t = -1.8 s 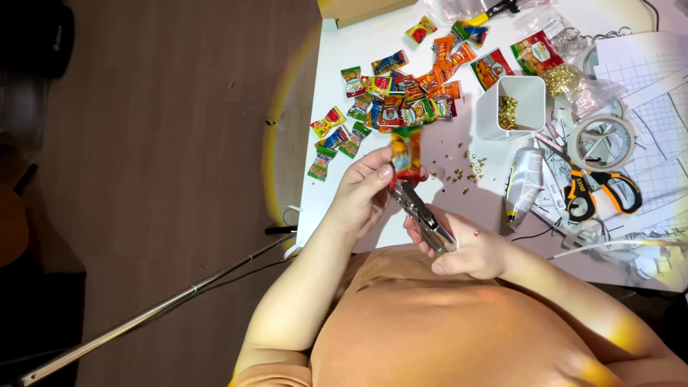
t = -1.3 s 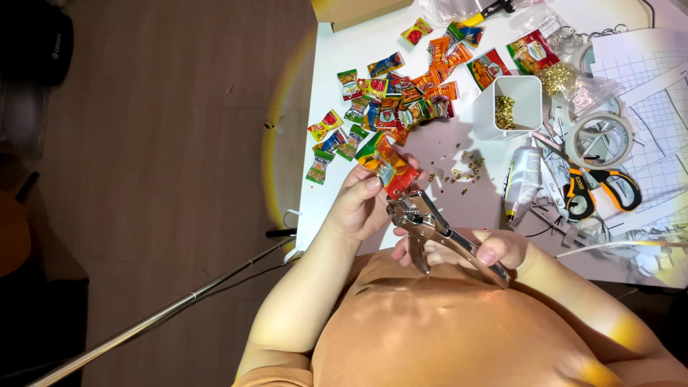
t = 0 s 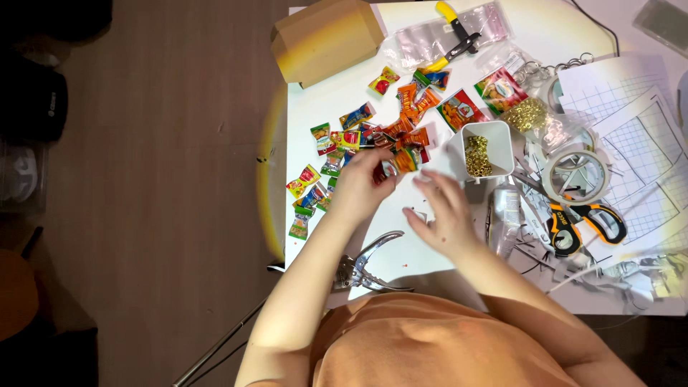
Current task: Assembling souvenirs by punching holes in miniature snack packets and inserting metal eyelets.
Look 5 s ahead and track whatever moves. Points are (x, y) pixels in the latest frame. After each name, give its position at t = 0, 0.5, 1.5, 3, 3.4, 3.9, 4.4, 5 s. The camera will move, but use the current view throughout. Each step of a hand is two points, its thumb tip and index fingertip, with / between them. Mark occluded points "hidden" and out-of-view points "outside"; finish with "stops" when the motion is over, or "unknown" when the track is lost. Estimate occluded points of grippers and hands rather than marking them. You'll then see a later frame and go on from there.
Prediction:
red and green mini snack packet: (398, 163) (404, 204) hidden hidden hidden hidden hidden hidden
blue mini snack packet: (357, 116) (357, 116) (357, 116) (357, 116) (357, 116) (342, 100) stops
green-edged mini snack packet: (323, 139) (323, 139) (323, 139) (323, 139) (324, 114) (326, 98) (321, 97) (321, 97)
yellow and red mini packet: hidden hidden hidden (346, 139) (346, 139) (345, 134) (344, 129) (333, 120)
red mini snack packet: hidden hidden hidden hidden hidden hidden (372, 127) (357, 126)
left hand: (398, 179)/(394, 155) (390, 202)/(391, 196) (363, 131)/(354, 125) (350, 191)/(349, 182) (333, 140)/(332, 123) (342, 128)/(349, 109) (347, 157)/(349, 134) (325, 191)/(320, 172)
right hand: (405, 207)/(412, 181) (398, 209)/(401, 189) (414, 212)/(413, 189) (405, 184)/(405, 171) (405, 198)/(403, 184) (411, 198)/(408, 184) (389, 160)/(387, 147) (358, 135)/(366, 120)

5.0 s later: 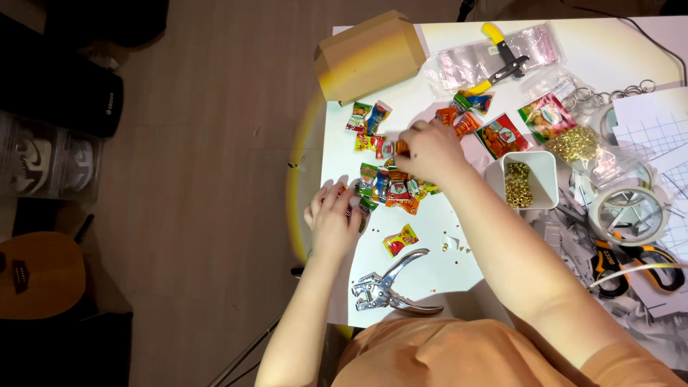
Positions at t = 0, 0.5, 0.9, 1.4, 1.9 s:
red mini snack packet: (393, 148) (399, 122) stops
left hand: (357, 209)/(353, 191) (374, 191)/(353, 175) (363, 176)/(349, 160) (357, 167)/(345, 153) (391, 177)/(383, 161)
right hand: (394, 158)/(403, 142) (407, 144)/(418, 134) (418, 170)/(424, 157) (441, 157)/(448, 142) (446, 159)/(453, 146)

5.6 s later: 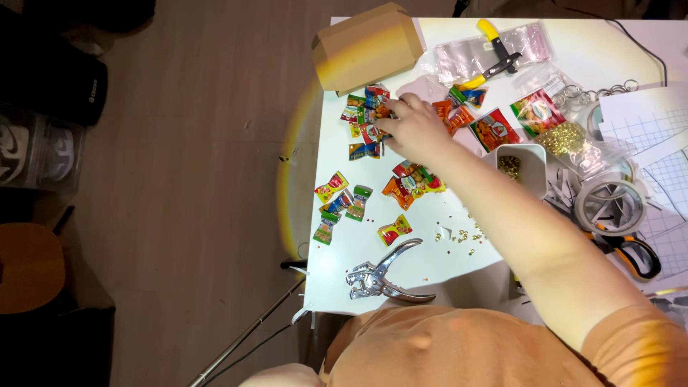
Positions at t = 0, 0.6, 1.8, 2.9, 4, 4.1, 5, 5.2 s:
orange mini snack packet: (399, 192) (399, 192) (407, 205) (388, 170) (380, 150) (379, 151) (376, 154) (379, 158)
green mini snack packet: hidden hidden (445, 182) (445, 182) (445, 182) (445, 182) (433, 177) (411, 158)
left hand: outside (401, 230)/(398, 209) (397, 213)/(398, 195) (379, 178)/(379, 162) (376, 159)/(371, 139) (376, 164)/(371, 140) (358, 184)/(355, 161) (358, 171)/(368, 141)
right hand: (387, 141)/(378, 126) (400, 140)/(393, 118) (416, 145)/(408, 123) (435, 176)/(433, 150) (447, 157)/(455, 139) (448, 157)/(455, 138) (443, 170)/(441, 165) (420, 159)/(415, 141)

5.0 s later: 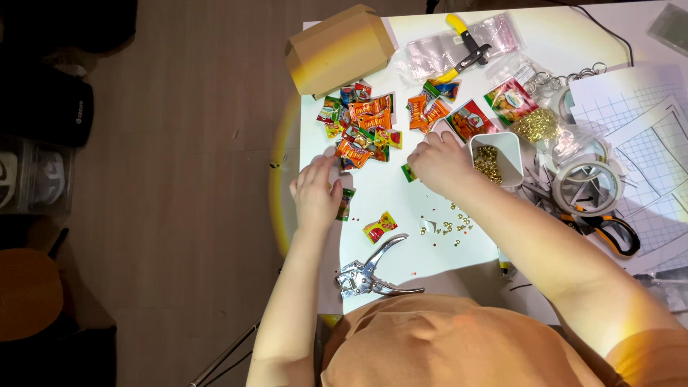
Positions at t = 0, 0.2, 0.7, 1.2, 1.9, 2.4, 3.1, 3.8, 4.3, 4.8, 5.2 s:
orange mini snack packet: (353, 153) (356, 156) (368, 165) (371, 183) (361, 132) (355, 138) stops
orange mini snack packet: (417, 108) (417, 108) (417, 108) (417, 108) (417, 108) (417, 112) (408, 133) stops
dark blue and green mini packet: (442, 89) (442, 89) (442, 89) (442, 89) (442, 89) (442, 89) (434, 92) (428, 111) (440, 108) stops
green mini snack packet: (411, 171) (386, 154) hidden hidden hidden hidden hidden hidden hidden hidden hidden
left hand: (338, 183)/(333, 160) (337, 170)/(344, 140) (362, 180)/(356, 165) (369, 195)/(361, 181) (360, 147)/(349, 132) (346, 171)/(334, 156) (308, 236)/(307, 226) (340, 259)/(342, 243) (369, 258)/(371, 243) (342, 239)/(337, 216) (327, 234)/(315, 208)
right hand: (421, 163)/(419, 158) (397, 154)/(390, 137) (377, 172)/(374, 163) (388, 183)/(391, 183) (430, 163)/(430, 158) (426, 133)/(412, 123) (433, 119)/(424, 113) (429, 135)/(424, 115) (422, 182)/(413, 165) (430, 212)/(422, 196) (436, 217)/(427, 200)

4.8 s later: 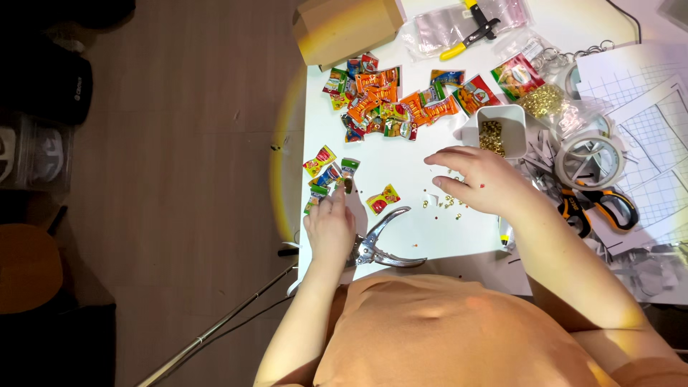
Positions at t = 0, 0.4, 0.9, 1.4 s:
left hand: (346, 210)/(341, 187) (332, 203)/(320, 178) (358, 227)/(347, 205) (429, 176)/(426, 150)
right hand: (436, 179)/(429, 163) (441, 184)/(433, 167) (455, 114)/(451, 97) (417, 109)/(411, 102)

